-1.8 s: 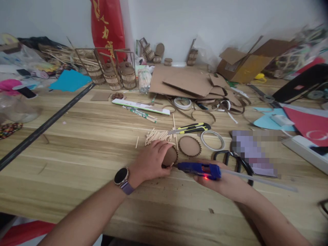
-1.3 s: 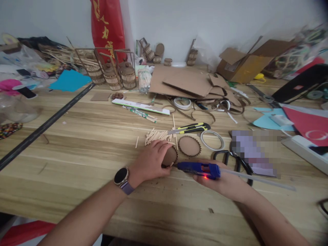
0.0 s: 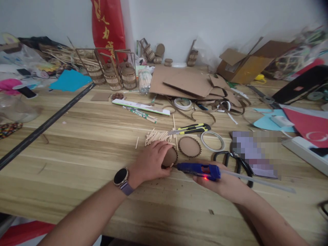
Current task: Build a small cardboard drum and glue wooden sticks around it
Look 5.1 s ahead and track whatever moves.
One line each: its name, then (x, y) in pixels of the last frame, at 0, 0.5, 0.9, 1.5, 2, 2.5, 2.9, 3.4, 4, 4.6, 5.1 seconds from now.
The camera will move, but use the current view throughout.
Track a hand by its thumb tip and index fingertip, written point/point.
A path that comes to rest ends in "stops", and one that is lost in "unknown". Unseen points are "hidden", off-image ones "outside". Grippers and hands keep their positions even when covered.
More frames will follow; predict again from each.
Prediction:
blue hot glue gun: (202, 171) (202, 171) (202, 171) (207, 168) (205, 144) (202, 145) (200, 146) stops
short wooden stick: hidden hidden hidden hidden hidden hidden hidden (181, 160) (175, 167) stops
left hand: (168, 166)/(173, 147) (168, 166)/(174, 147) (168, 166)/(174, 147) (169, 167)/(174, 145) (167, 167)/(174, 145) (170, 172)/(175, 154) (171, 173)/(175, 156) (169, 169)/(176, 151) (170, 169)/(176, 151) (169, 169)/(177, 152) (172, 170)/(178, 151)
right hand: (194, 175)/(190, 172) (193, 175)/(192, 175) (193, 175)/(191, 175) (196, 172)/(195, 173) (206, 152)/(205, 149) (189, 144)/(186, 145) (164, 139)/(164, 142) (181, 159)/(181, 159) (176, 169)/(176, 171) stops

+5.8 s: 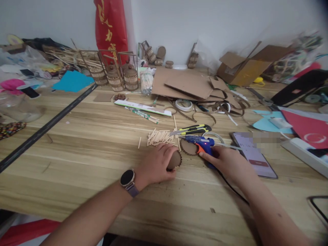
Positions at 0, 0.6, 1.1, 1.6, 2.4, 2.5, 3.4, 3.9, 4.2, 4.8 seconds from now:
blue hot glue gun: (204, 146) (221, 145) (226, 147) (230, 148) (220, 149) (219, 149) (213, 162) (209, 167) (205, 169) (202, 170)
left hand: (174, 169)/(180, 150) (173, 169)/(179, 151) (173, 169)/(179, 150) (173, 169)/(178, 150) (173, 170)/(179, 150) (173, 170)/(179, 150) (171, 166)/(176, 147) stops
right hand: (201, 152)/(210, 159) (211, 151)/(209, 149) (214, 153)/(210, 154) (216, 154)/(213, 155) (208, 154)/(204, 156) (209, 154)/(204, 155) (202, 169)/(203, 172) (198, 176)/(197, 173) (196, 175)/(193, 172) (195, 174)/(192, 168)

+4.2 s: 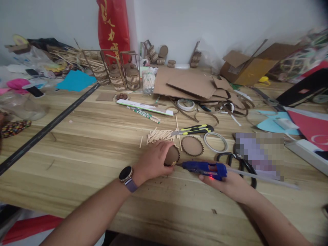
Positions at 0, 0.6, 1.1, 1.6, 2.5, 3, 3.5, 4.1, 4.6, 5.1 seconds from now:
blue hot glue gun: (207, 169) (204, 170) (204, 170) (204, 170) (204, 171) (216, 155) (210, 147) (207, 148) stops
short wooden stick: hidden hidden hidden hidden hidden hidden hidden hidden (174, 127) (179, 163)
right hand: (198, 175)/(194, 172) (197, 174)/(194, 168) (196, 174)/(193, 168) (197, 175)/(195, 167) (197, 174)/(193, 168) (203, 156)/(203, 164) (208, 151)/(210, 158) (168, 134)/(167, 138) (174, 129)/(172, 131) (181, 163)/(179, 164)

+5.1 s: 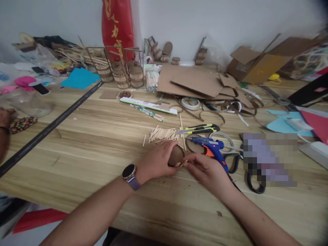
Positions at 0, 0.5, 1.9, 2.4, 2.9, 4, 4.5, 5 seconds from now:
blue hot glue gun: (212, 148) (212, 148) (212, 148) (212, 148) (229, 145) (224, 152) (223, 155) (218, 161)
round cardboard drum base: (196, 146) (196, 146) (196, 146) (196, 146) (202, 142) (188, 146) (197, 145) (200, 143)

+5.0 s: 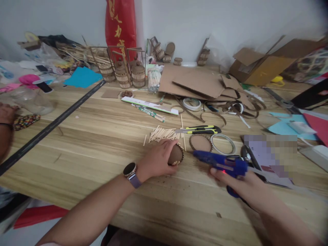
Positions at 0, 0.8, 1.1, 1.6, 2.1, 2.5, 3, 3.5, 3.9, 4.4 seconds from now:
blue hot glue gun: (218, 162) (210, 172) (209, 171) (209, 172) (209, 172) (208, 172) (208, 172) (228, 158) (217, 158) (214, 159)

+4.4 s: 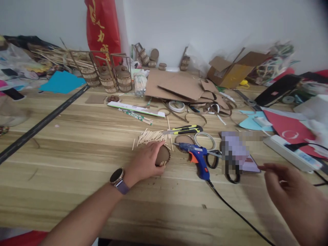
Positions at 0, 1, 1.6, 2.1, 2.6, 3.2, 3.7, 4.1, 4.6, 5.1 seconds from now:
right hand: (264, 170)/(259, 169) (249, 137)/(244, 134) (250, 141)/(245, 136) (249, 144)/(245, 140) (249, 143)/(244, 137) (243, 143)/(240, 137) (243, 142)/(240, 136) (237, 147)/(236, 151) (173, 143)/(173, 146) (167, 140)/(167, 141)

